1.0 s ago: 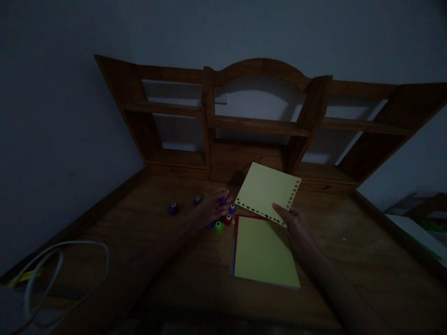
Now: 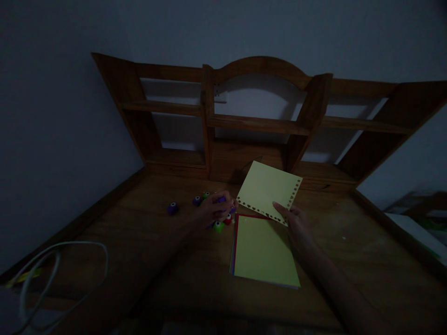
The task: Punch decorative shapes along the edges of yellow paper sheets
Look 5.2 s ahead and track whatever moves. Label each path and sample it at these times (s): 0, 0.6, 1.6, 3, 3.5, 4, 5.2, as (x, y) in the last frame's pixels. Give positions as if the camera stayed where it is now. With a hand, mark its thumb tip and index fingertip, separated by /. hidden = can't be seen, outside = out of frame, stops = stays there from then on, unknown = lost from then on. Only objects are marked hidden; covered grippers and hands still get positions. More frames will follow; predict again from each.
purple craft punch: (221, 200) (221, 200) (223, 199) (229, 195) (231, 197) hidden (234, 204)
left hand: (232, 204)/(227, 206) (231, 204)/(228, 205) (227, 193)/(232, 199) (233, 198)/(236, 187) (233, 198)/(237, 194) unknown

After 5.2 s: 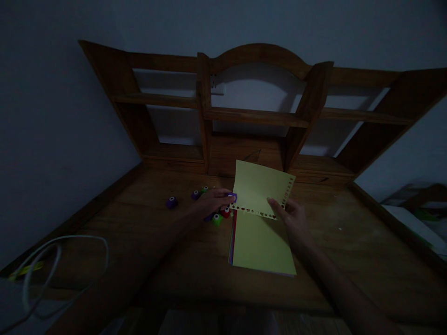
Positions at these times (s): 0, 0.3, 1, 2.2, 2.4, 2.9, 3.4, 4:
left hand: (236, 199)/(236, 201) (236, 199)/(235, 202) (236, 201)/(235, 200) (235, 196)/(237, 196) (233, 193)/(234, 195) (230, 192)/(231, 191) (229, 190)/(231, 189) (236, 195)/(237, 197)
right hand: (272, 200)/(268, 201) (272, 200)/(268, 201) (271, 201)/(267, 203) (273, 200)/(274, 213) (274, 200)/(275, 213) (273, 201)/(274, 214) (273, 200)/(274, 213) (268, 201)/(269, 213)

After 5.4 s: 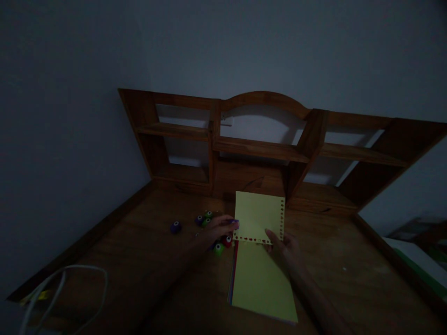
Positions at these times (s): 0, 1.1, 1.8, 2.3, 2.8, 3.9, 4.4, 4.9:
yellow paper sheet with punched edges: (259, 217) (259, 216) (258, 217) (264, 214) (268, 212) (273, 211) (272, 212) (269, 213)
purple craft punch: (234, 223) (233, 223) (232, 222) (231, 217) (216, 204) hidden hidden hidden
left hand: (239, 225)/(239, 225) (238, 225)/(238, 224) (238, 223)/(239, 224) (233, 217)/(234, 216) (218, 204)/(218, 202) (192, 220)/(192, 220) (196, 231)/(198, 229) (205, 225)/(207, 222)
right hand: (269, 232)/(271, 246) (269, 234)/(269, 246) (269, 232)/(268, 244) (274, 230)/(272, 239) (279, 229)/(275, 234) (284, 227)/(279, 230) (282, 229)/(278, 231) (280, 230)/(276, 231)

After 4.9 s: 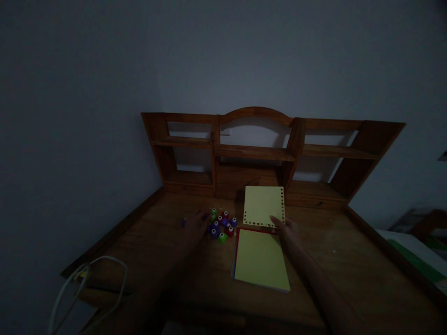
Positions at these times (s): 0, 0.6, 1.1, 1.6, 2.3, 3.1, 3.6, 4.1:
yellow paper sheet with punched edges: (264, 206) (252, 221) (217, 184) (218, 187) (227, 195) (241, 204) stops
green craft punch: (222, 237) (222, 237) (222, 237) (222, 238) (254, 214) (260, 210) stops
left hand: (210, 216)/(212, 215) (235, 208)/(237, 205) (219, 197)/(220, 193) (219, 198)/(219, 193) (238, 208)/(241, 212) (241, 217)/(237, 236) (242, 218)/(241, 223) (243, 222)/(238, 233)
right hand: (274, 218)/(272, 221) (267, 220)/(266, 219) (245, 222)/(244, 219) (221, 244)/(218, 236) (255, 212)/(251, 218) (263, 213)/(262, 208) stops

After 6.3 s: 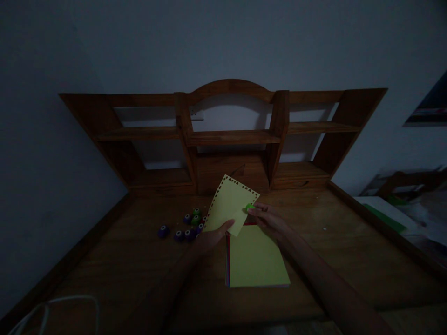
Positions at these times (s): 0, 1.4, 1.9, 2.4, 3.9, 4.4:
yellow paper sheet with punched edges: (230, 206) (226, 204) (217, 198) (220, 199) (227, 203) (227, 204)
left hand: (228, 224)/(224, 226) (233, 219)/(226, 205) (227, 212)/(220, 201) (228, 214)/(218, 200) (232, 219)/(224, 204) (233, 220)/(225, 206)

